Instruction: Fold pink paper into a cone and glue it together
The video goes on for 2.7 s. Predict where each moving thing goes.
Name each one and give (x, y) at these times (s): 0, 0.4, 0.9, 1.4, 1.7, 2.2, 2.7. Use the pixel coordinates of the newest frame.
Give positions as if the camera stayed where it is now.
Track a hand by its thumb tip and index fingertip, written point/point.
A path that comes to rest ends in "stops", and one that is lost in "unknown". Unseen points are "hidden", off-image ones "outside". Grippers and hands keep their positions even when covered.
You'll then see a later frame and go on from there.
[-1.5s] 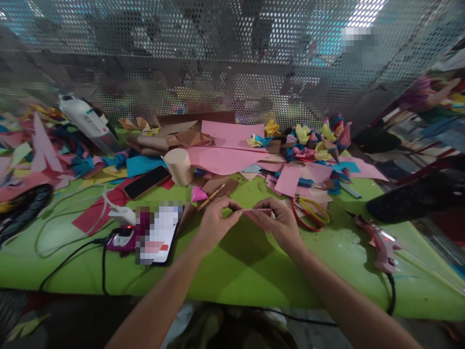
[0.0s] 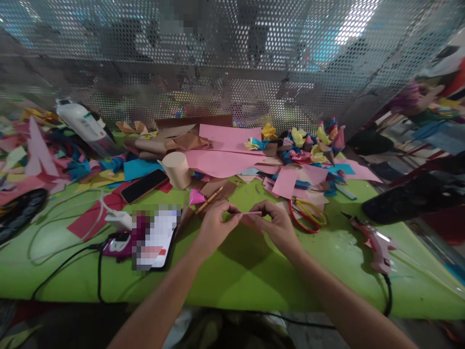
right hand: (249, 214)/(252, 216) (251, 212)/(254, 214) (249, 214)/(253, 215) (247, 216)/(250, 218) (246, 218)/(249, 219) (243, 219)/(247, 222) (246, 218)/(242, 206)

